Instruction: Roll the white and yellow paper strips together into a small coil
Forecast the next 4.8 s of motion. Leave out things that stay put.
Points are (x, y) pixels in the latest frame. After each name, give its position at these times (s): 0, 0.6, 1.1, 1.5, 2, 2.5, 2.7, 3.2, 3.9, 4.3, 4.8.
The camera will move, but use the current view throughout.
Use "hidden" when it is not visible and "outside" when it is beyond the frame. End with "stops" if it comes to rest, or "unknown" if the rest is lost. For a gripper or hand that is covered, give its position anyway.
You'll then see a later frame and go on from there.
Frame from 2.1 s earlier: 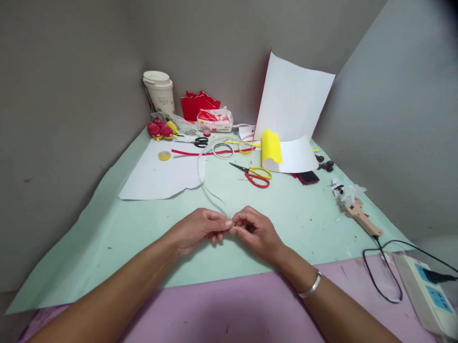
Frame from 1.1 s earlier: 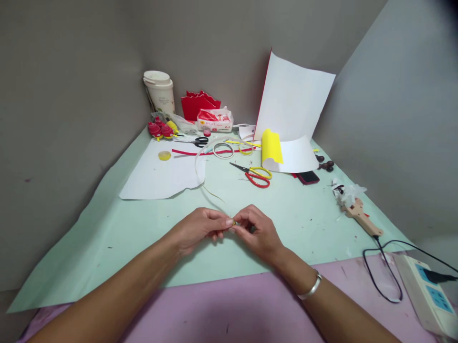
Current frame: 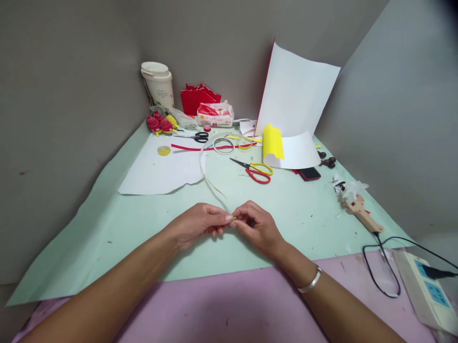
white and yellow paper strips: (215, 191) (214, 190) (215, 187) (214, 186) stops

